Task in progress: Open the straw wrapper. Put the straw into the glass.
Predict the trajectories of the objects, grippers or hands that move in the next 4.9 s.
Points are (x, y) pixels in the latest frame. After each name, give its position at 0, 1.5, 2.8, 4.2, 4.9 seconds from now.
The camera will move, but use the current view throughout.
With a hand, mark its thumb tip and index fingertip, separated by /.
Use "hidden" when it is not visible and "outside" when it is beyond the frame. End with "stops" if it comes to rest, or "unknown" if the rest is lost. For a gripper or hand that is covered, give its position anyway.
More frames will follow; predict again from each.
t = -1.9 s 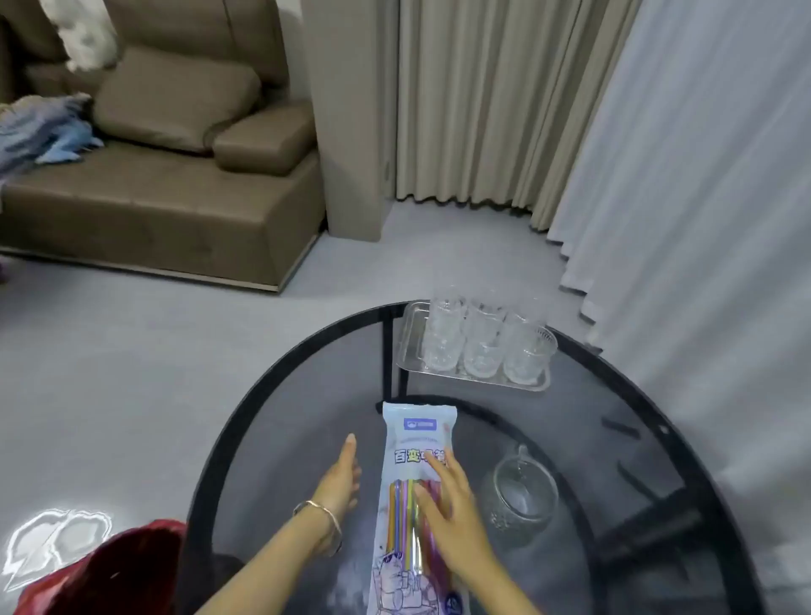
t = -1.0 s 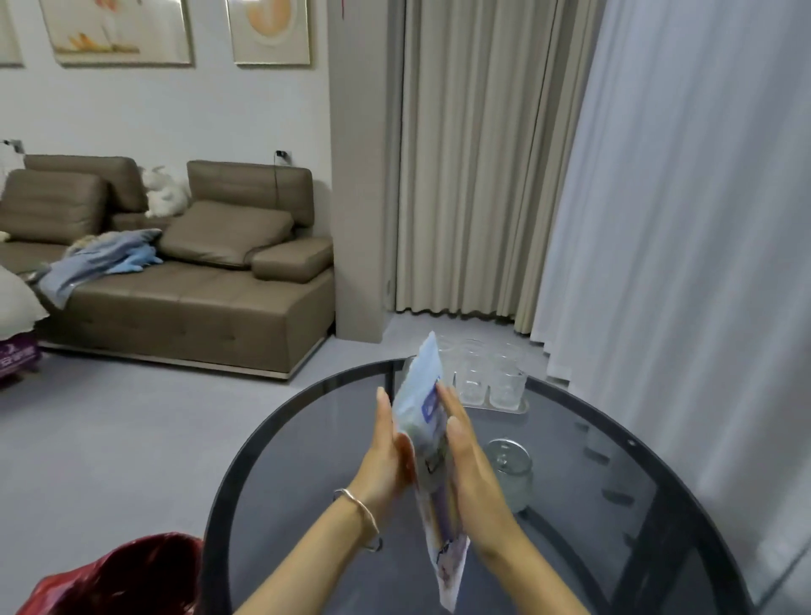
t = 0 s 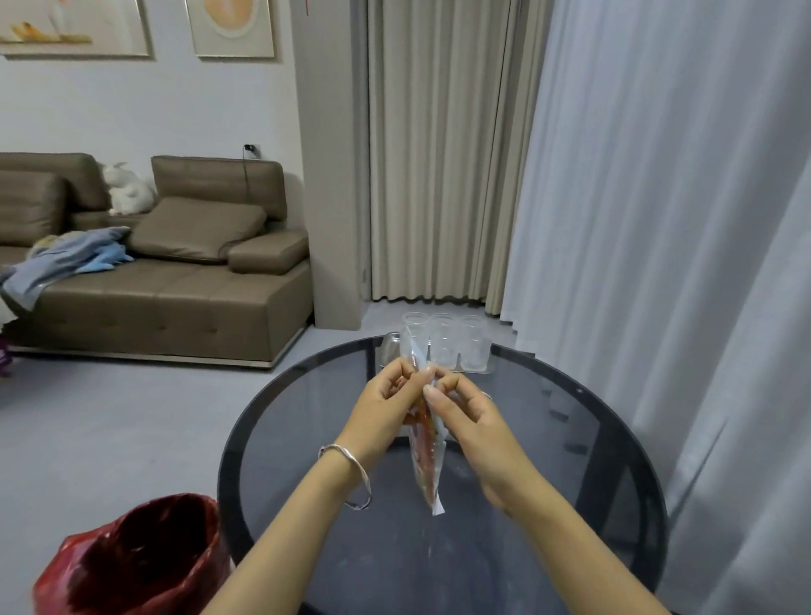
plastic straw package: (424, 429) (419, 394) (357, 361) (330, 410) (323, 399)
bunch of yellow, blue and red straws: hidden hidden hidden (427, 405) (499, 384)
left hand: (434, 368)/(426, 392) (419, 360)/(420, 387) (421, 378)/(411, 375) (392, 395)/(386, 397) (390, 380)/(384, 382)
right hand: (426, 389)/(428, 407) (419, 374)/(398, 377) (459, 388)/(432, 396) (445, 392)/(446, 396) (484, 370)/(483, 375)

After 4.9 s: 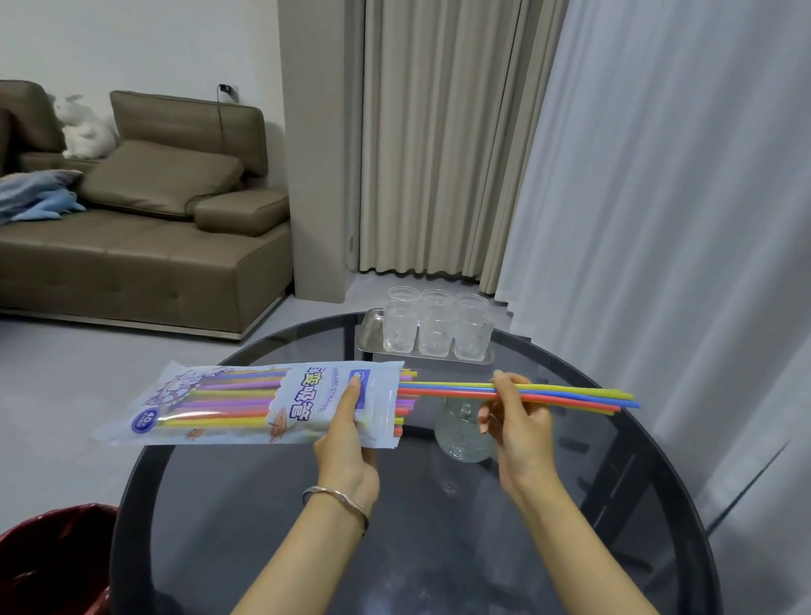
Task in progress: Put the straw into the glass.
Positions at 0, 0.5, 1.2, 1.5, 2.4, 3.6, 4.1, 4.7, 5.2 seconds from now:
plastic straw package: (260, 406) (283, 380) (286, 376) (291, 376) (286, 404) (311, 416) (313, 414) (271, 414) (285, 407)
bunch of yellow, blue and red straws: (513, 394) (581, 355) (494, 381) (492, 384) (489, 373) stops
bunch of orange, blue, yellow and purple straws: hidden hidden hidden hidden (437, 391) (545, 417) (535, 403) (597, 363) (571, 385)
single red straw: hidden hidden hidden hidden hidden hidden hidden (453, 366) (499, 427)
left hand: (362, 379)/(353, 380) (380, 364)/(370, 372) (382, 368)/(373, 376) (389, 371)/(379, 372) (384, 388)/(377, 384) (399, 404)/(391, 402) (392, 398)/(388, 393) (358, 397)/(347, 400) (368, 396)/(358, 395)
right hand: (493, 373)/(493, 381) (557, 336)/(546, 354) (468, 389)/(468, 392) (496, 379)/(511, 378) (503, 375)/(499, 387) (497, 390)/(497, 394) (495, 377)/(484, 382) (556, 347)/(544, 359) (533, 367)/(525, 378)

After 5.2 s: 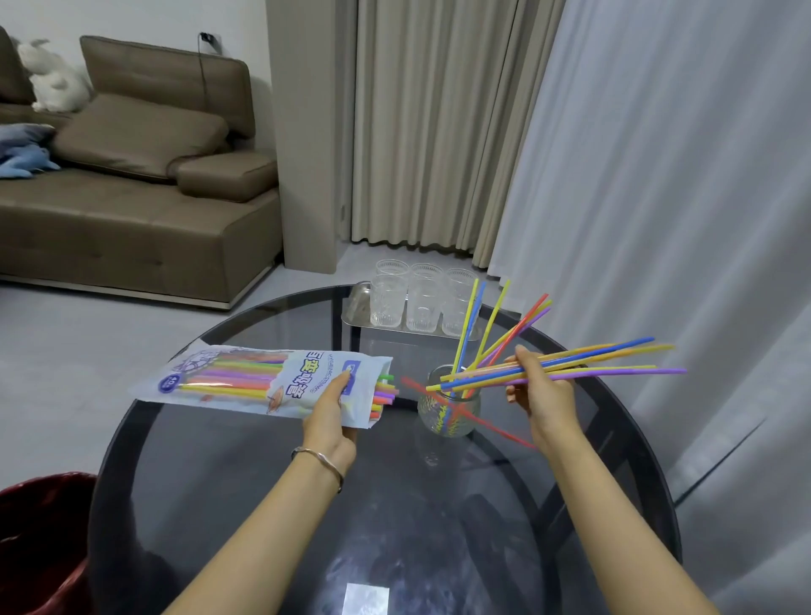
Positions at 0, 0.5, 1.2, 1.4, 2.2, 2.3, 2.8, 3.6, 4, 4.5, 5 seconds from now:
plastic straw package: (266, 382) (263, 387) (265, 389) (267, 408) (280, 453) (277, 452) (252, 430) (287, 386) (285, 386) (289, 412) (297, 411)
bunch of orange, blue, yellow and purple straws: (555, 365) (523, 321) (476, 350) stops
single red straw: (471, 416) (478, 511) (478, 511) (478, 511) (481, 599) (478, 587) (473, 480) (500, 350) (493, 357) stops
bunch of green, yellow and pink straws: hidden hidden hidden hidden hidden hidden hidden hidden hidden (357, 419) (424, 415)
left hand: (351, 372)/(342, 370) (351, 380)/(337, 380) (354, 380)/(343, 377) (359, 401)/(349, 396) (373, 452)/(373, 449) (369, 446)/(367, 445) (345, 415)/(345, 410) (371, 385)/(366, 382) (371, 387)/(363, 387) (383, 402)/(384, 395) (385, 398)/(384, 394)
right hand: (517, 347)/(509, 358) (489, 323)/(485, 342) (498, 319)/(531, 302) (513, 347)/(537, 333) (524, 555)/(537, 557) (518, 546)/(528, 548) (522, 480)/(520, 483) (520, 296)/(515, 310) (505, 331)/(511, 328) (416, 401)/(415, 411) (433, 390)/(430, 400)

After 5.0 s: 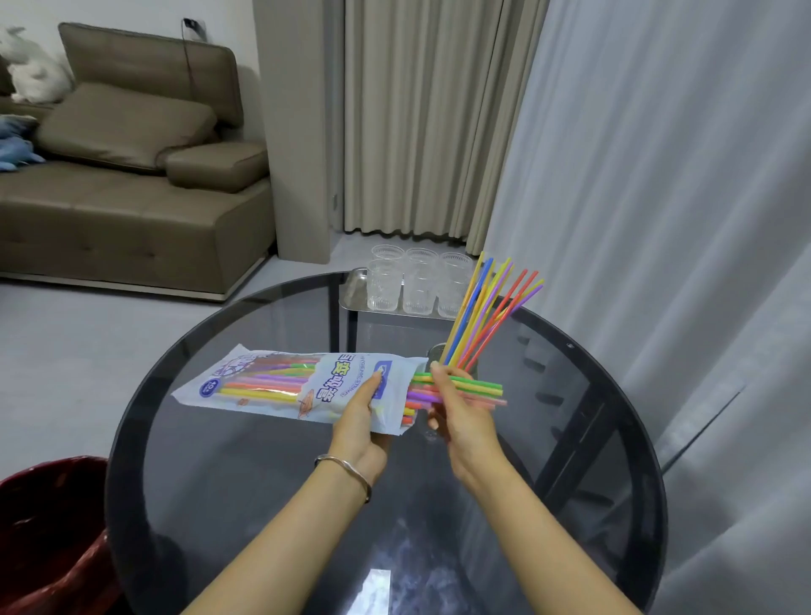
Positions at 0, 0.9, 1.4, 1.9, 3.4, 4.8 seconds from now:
plastic straw package: (302, 387) (288, 376) (293, 363) (291, 365) (279, 379) (286, 371)
bunch of green, yellow and pink straws: (424, 385) (550, 334) (487, 305) (467, 316) (460, 313) (460, 313)
bunch of purple straws: hidden hidden hidden hidden (453, 380) (470, 324)
left hand: (386, 372)/(385, 370) (369, 360)/(365, 362) (372, 355)/(365, 353) (371, 353)/(364, 354) (367, 362)/(365, 362) (365, 356)/(355, 356)
right hand: (432, 362)/(430, 372) (532, 312)/(519, 329) (461, 295)/(478, 313) (476, 290)/(506, 272) (471, 350)/(444, 369) (488, 283)/(510, 284)

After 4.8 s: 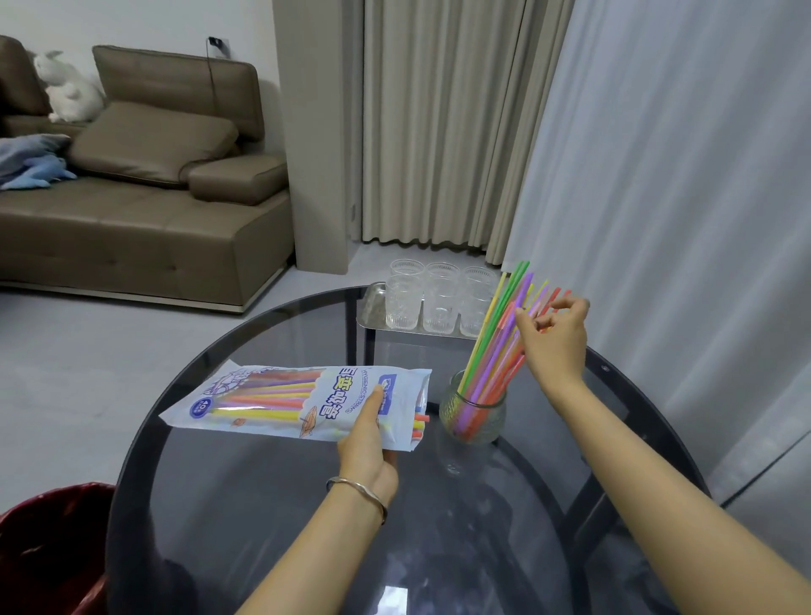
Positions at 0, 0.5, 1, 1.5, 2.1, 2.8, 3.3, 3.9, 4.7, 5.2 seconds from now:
plastic straw package: (299, 402) (325, 342) (286, 380) (287, 417) (301, 416) (305, 410) (294, 394) (292, 389) (296, 405) (276, 386)
bunch of yellow and purple straws: hidden hidden (370, 408) (429, 412) (514, 422) (553, 405) (580, 319) (494, 336) (494, 345) (494, 345)
left hand: (384, 387)/(373, 385) (448, 410)/(431, 396) (391, 395)/(390, 393) (371, 399)/(386, 396) (385, 404)/(396, 401) (393, 403)/(398, 402) (380, 382)/(378, 381) (375, 375)/(369, 372) (383, 396)/(381, 393) (379, 398)/(372, 394)
right hand: (518, 307)/(543, 307) (490, 391)/(454, 388) (458, 397)/(444, 413) (489, 379)/(487, 387) (484, 383)/(476, 390) (510, 374)/(492, 390) (544, 313)/(537, 334) (479, 307)/(498, 327) (467, 387)/(459, 389) (420, 422)/(419, 435)

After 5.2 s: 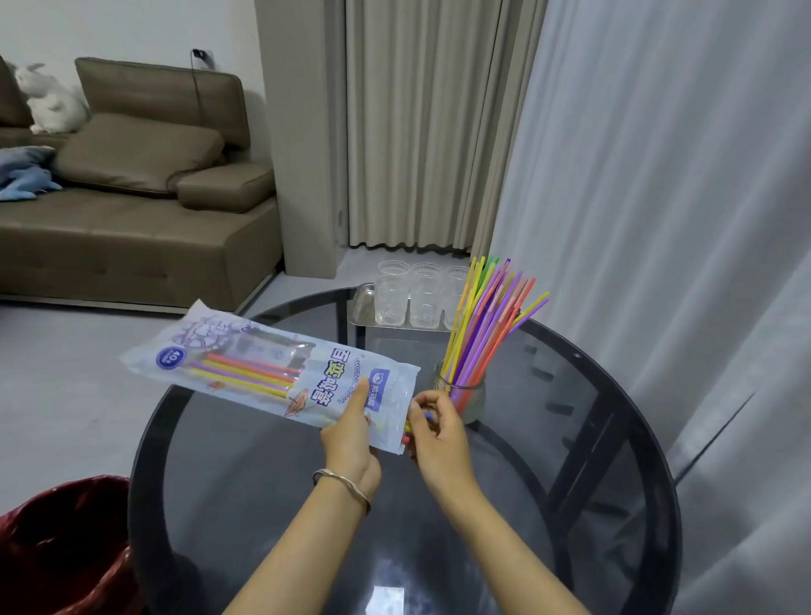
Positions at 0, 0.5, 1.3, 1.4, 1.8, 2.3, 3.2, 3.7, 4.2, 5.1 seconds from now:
plastic straw package: (279, 373) (285, 398) (286, 402) (292, 404) (286, 391) (283, 387) stops
bunch of orange, yellow and blue straws: (342, 398) (407, 402) (498, 390) (502, 391) (552, 337) (480, 323) (471, 331) (465, 331) (466, 333) (457, 337)
left hand: (371, 380)/(364, 379) (367, 380)/(368, 377) (370, 387)/(367, 384) (374, 389)/(370, 386) (366, 378)/(359, 380) (362, 372)/(354, 371) (360, 374)/(359, 372) (357, 377)/(354, 375) (354, 377)/(346, 377) (357, 374)/(353, 374)
right hand: (408, 399)/(407, 410) (428, 382)/(424, 392) (457, 370)/(446, 376) (457, 369)/(443, 379) (519, 326)/(504, 338) (463, 318)/(471, 326) (447, 341)/(461, 331) (448, 338)/(456, 327) (440, 341)/(448, 331) (442, 351)/(450, 342)

